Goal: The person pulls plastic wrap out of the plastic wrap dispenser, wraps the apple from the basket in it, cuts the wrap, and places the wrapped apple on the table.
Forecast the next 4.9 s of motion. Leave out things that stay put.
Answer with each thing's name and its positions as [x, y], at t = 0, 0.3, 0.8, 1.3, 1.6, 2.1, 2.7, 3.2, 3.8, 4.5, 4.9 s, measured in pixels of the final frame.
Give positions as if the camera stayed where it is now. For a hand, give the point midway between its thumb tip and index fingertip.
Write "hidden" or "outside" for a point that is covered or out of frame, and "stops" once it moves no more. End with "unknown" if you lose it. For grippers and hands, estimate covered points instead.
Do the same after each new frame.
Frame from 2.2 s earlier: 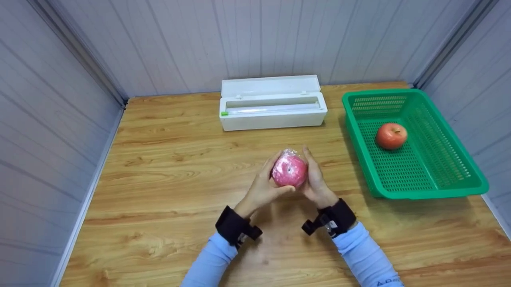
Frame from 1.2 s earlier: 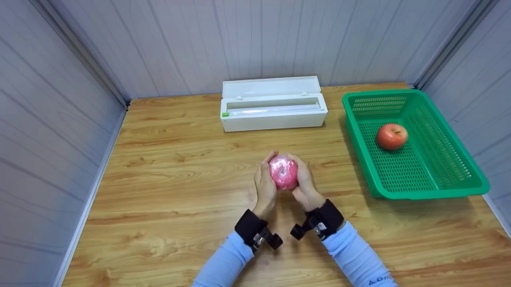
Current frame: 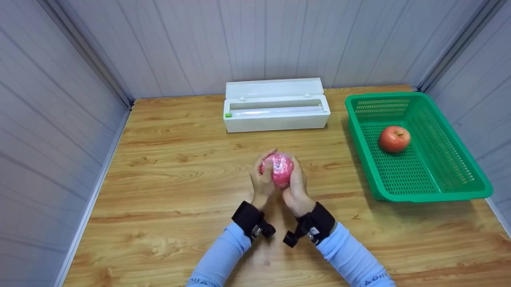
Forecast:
pink apple wrapped in plastic: [277, 170] [279, 166] [287, 163] [282, 165] [280, 166] [251, 155] [180, 147] [172, 153] [172, 155] [176, 156] [176, 157]
left hand: [271, 153] [269, 151] [272, 150] [274, 161] [275, 163] [246, 154] [177, 146] [168, 152] stops
right hand: [288, 155] [289, 149] [295, 146] [289, 147] [286, 150] [279, 153] [300, 158] [304, 164] stops

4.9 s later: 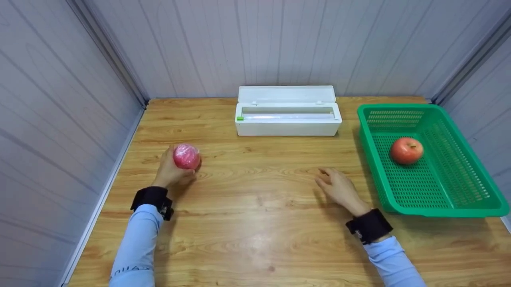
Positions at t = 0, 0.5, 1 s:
left hand: [179, 156] [192, 158] unknown

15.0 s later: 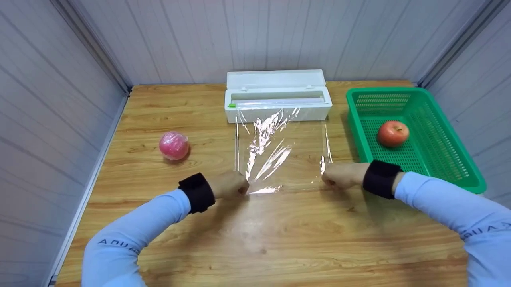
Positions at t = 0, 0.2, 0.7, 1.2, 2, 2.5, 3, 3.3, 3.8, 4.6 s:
red-orange apple: [393, 134] [393, 134] [393, 134] [393, 134] [393, 134] [391, 133] [392, 135] [395, 127] [348, 127] [287, 172]
left hand: [237, 192] [236, 193] [236, 196] [257, 171] [264, 171] [263, 168] [264, 167] [263, 168] [260, 172] [262, 185]
right hand: [332, 185] [335, 186] [326, 188] [314, 171] [391, 118] [386, 128] [387, 130] [388, 124] [342, 126] [282, 172]

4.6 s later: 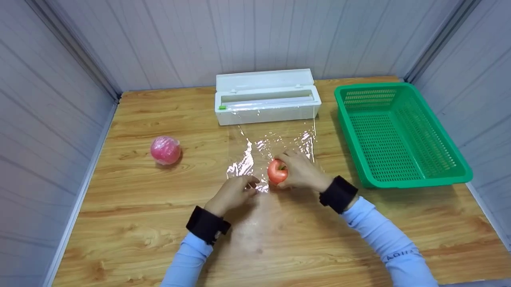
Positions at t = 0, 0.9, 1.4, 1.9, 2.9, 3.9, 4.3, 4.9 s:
red-orange apple: [279, 171] [279, 172] [279, 173] [281, 173] [282, 173] [282, 170] [279, 163] [277, 156]
clear plastic wrap sheet: [271, 150] [271, 150] [272, 149] [273, 149] [272, 148] [273, 143] [273, 139] [270, 134]
left hand: [256, 185] [261, 191] [259, 192] [257, 193] [277, 178] [284, 171] [280, 161] [280, 152]
right hand: [274, 171] [272, 171] [278, 169] [295, 190] [291, 184] [292, 175] [291, 165] [283, 164]

